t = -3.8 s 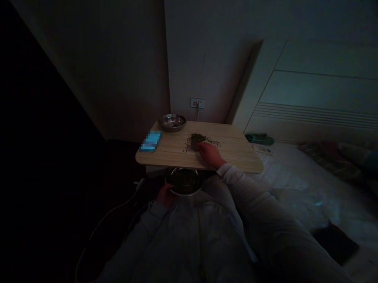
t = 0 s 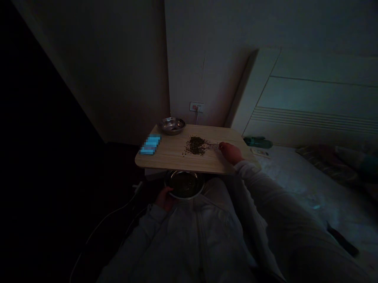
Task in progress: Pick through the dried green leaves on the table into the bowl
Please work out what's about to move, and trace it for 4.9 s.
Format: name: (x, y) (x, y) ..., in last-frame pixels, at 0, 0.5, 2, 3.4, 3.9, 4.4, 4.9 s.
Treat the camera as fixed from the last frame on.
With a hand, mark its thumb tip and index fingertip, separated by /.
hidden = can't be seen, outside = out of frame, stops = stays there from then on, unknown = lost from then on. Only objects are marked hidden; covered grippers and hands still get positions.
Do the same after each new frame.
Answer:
steel bowl: (184, 184) (185, 184) (190, 188) (196, 188) stops
clear plastic spoon: (213, 146) (213, 146) (209, 153) (212, 154) (208, 155) (204, 156) (203, 157)
left hand: (174, 189)/(175, 183) (174, 189)/(175, 182) (178, 190)/(180, 184) (184, 190)/(188, 182) stops
right hand: (221, 148)/(219, 148) (219, 148)/(218, 149) (213, 156)/(212, 153) (218, 155)/(217, 154) (213, 156)/(211, 156) (208, 155)/(206, 156) (208, 157)/(206, 158)

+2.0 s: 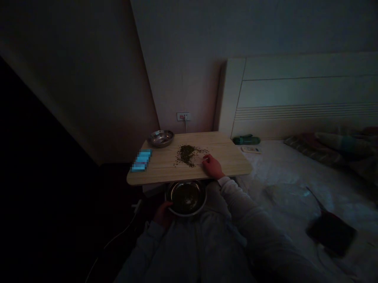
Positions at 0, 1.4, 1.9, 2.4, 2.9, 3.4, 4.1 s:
left hand: (175, 203)/(176, 196) (180, 201)/(184, 192) stops
right hand: (204, 161)/(203, 159) (209, 160)/(208, 159) (204, 162)/(202, 162) (199, 162)/(198, 163) (199, 164)/(198, 165) stops

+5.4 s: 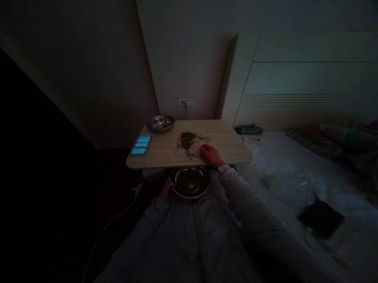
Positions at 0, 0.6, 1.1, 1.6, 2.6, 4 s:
clear plastic spoon: (196, 149) (196, 151) (194, 155) (199, 148) (196, 152) (203, 152)
right hand: (200, 149)/(199, 151) (200, 151)/(198, 153) (198, 153)/(197, 154) (203, 149)/(201, 151) (202, 151)/(199, 152) (208, 151)/(208, 153)

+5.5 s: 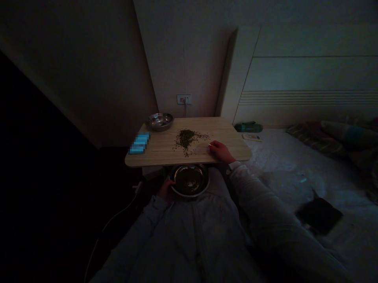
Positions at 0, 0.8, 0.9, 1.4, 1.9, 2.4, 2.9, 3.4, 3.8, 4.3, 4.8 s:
clear plastic spoon: (204, 147) (203, 149) (201, 150) (196, 156) (196, 148) (192, 150) (192, 150) (192, 151) (198, 143) (199, 152) (197, 153)
right hand: (209, 146)/(209, 149) (208, 148)/(207, 150) (207, 150)/(206, 151) (202, 156)/(201, 157) (199, 147)/(198, 150) (197, 150)/(195, 151) (198, 150)/(195, 150) (197, 150)/(196, 152) (202, 146)/(202, 148) (205, 152)/(204, 154) (201, 153)/(201, 154)

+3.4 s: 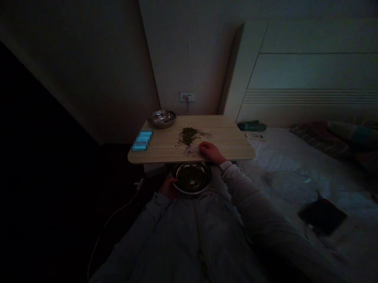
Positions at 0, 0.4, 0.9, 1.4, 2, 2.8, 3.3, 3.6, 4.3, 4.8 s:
clear plastic spoon: (195, 149) (200, 141) (202, 150) (200, 151) (196, 146) (196, 147) (195, 148) (194, 148) (201, 146) (199, 144)
right hand: (200, 148)/(198, 150) (205, 144)/(205, 146) (208, 150)/(207, 152) (204, 151)/(203, 152) (200, 146)/(198, 147) (201, 146)/(200, 147) (201, 148)/(198, 148) (199, 148)/(198, 149) (206, 143)/(205, 146) (204, 145)/(203, 146)

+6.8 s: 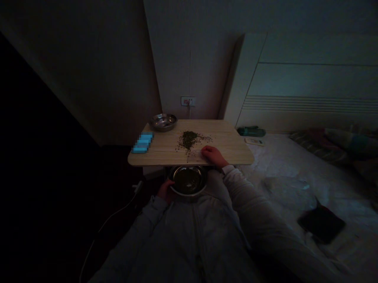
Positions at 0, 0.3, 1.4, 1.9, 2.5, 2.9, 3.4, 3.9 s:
clear plastic spoon: (197, 153) (197, 154) (202, 149) (201, 149) (200, 151) (205, 150) (204, 152) (201, 153)
right hand: (202, 153)/(202, 155) (201, 154)/(202, 156) (207, 149)/(206, 152) (207, 150)/(206, 152) (206, 151)/(205, 153) (211, 149)/(211, 151) (210, 151)/(210, 154) (206, 151)/(205, 154)

